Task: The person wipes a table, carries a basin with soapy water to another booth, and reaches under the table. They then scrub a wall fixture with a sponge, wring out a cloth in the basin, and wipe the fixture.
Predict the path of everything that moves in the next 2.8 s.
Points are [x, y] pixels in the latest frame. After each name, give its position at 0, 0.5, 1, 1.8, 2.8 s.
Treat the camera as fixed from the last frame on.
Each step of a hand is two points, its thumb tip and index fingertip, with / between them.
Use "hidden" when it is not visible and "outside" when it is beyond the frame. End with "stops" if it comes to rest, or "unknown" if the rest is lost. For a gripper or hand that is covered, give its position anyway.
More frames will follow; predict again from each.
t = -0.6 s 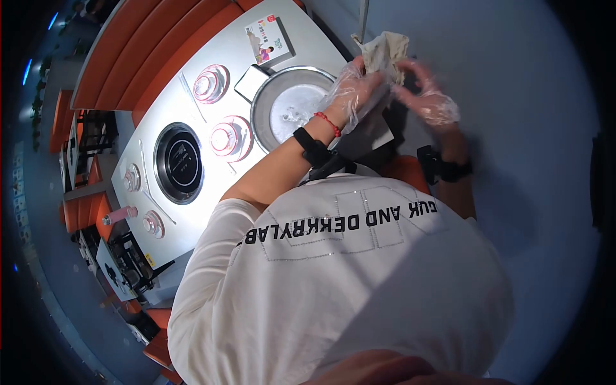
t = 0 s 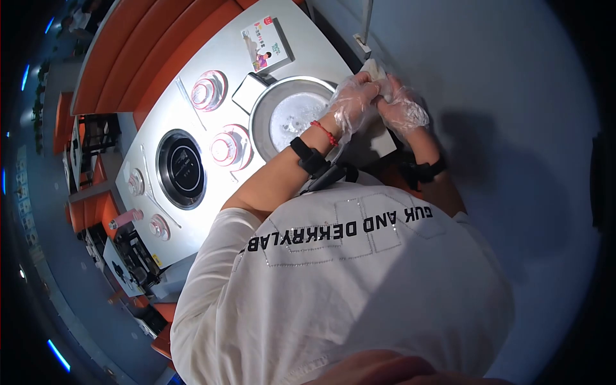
off-white cleaning cloth: [376, 77] [361, 48] [355, 44] [341, 38] [347, 36]
left hand: [381, 88]/[385, 83] [221, 100]/[223, 97] [251, 180]/[251, 178] [259, 174]/[260, 175] [261, 175]/[262, 174]
right hand: [374, 98]/[385, 73] [358, 38]/[368, 33] [352, 43]/[361, 48] [336, 37]/[343, 36] [343, 34]/[347, 34]

